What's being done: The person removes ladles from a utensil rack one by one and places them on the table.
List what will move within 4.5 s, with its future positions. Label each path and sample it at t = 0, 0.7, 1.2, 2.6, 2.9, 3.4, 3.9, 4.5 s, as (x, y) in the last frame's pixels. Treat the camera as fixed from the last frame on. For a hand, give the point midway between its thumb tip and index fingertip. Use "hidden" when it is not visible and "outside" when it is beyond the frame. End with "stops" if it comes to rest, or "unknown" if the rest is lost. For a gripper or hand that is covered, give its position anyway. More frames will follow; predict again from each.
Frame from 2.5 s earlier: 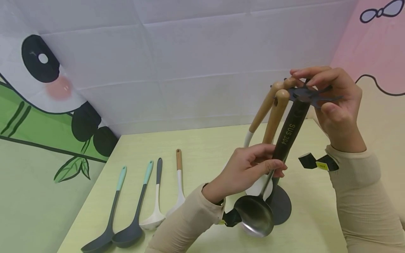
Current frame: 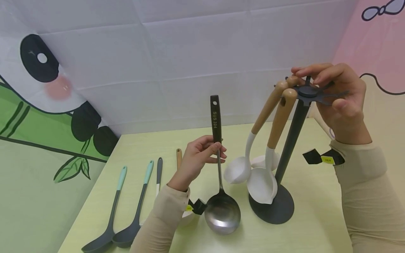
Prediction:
steel ladle with black handle: (219, 167) (216, 168) (214, 171) (210, 176) (210, 177) (211, 178) (210, 179) hidden
left hand: (217, 143) (213, 142) (211, 144) (207, 149) (208, 149) stops
right hand: (316, 93) (321, 92) stops

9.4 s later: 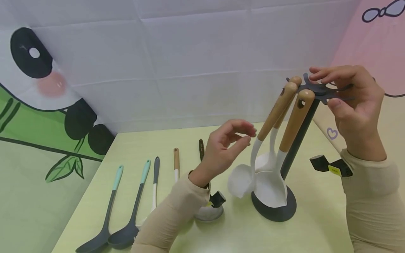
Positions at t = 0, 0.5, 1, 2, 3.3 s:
large white ladle with wooden handle: (282, 151) (282, 151) (291, 155) (297, 158) (294, 163)
dark gray utensil rack: (293, 151) (295, 151) (296, 148) (300, 142) (300, 142)
left hand: (245, 133) (277, 146) (286, 152) (292, 153) (289, 160)

